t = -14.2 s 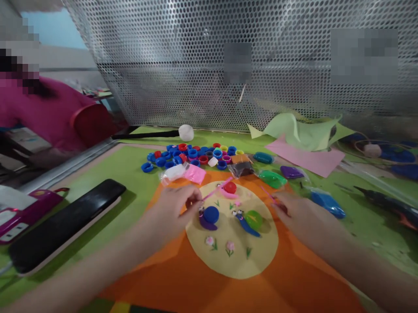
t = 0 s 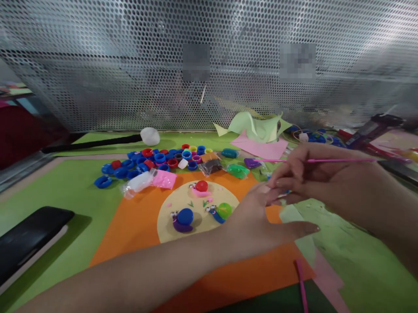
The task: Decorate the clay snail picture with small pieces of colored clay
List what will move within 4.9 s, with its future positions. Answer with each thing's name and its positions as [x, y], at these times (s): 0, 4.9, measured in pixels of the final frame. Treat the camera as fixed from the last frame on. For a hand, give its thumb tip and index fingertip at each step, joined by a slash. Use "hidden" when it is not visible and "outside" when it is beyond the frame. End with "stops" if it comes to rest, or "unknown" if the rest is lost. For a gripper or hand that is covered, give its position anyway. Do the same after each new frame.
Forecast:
thin pink clay stick: [313, 161] [260, 204]
left hand: [325, 227]/[300, 191] [187, 274]/[197, 248]
right hand: [281, 179]/[302, 179] [249, 249]/[236, 248]

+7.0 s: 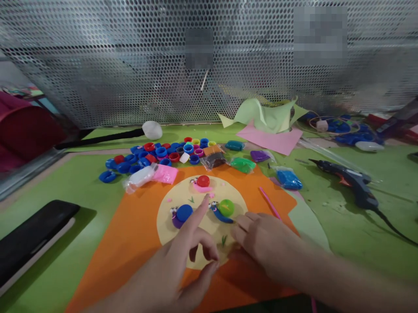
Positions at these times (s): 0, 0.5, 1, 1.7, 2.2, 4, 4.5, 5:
right hand: [237, 249]/[239, 243] [239, 244]/[237, 248] [247, 230]/[255, 243] [270, 236]/[278, 264] [247, 244]/[245, 253] [230, 269]/[208, 256] [239, 234]/[217, 240] unknown

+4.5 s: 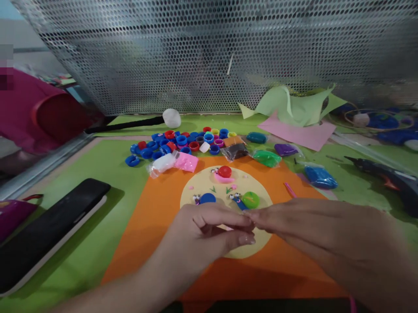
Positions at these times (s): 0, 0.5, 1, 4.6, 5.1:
left hand: [251, 238]/[254, 224] [240, 223]/[238, 211] [239, 222]/[237, 220] unknown

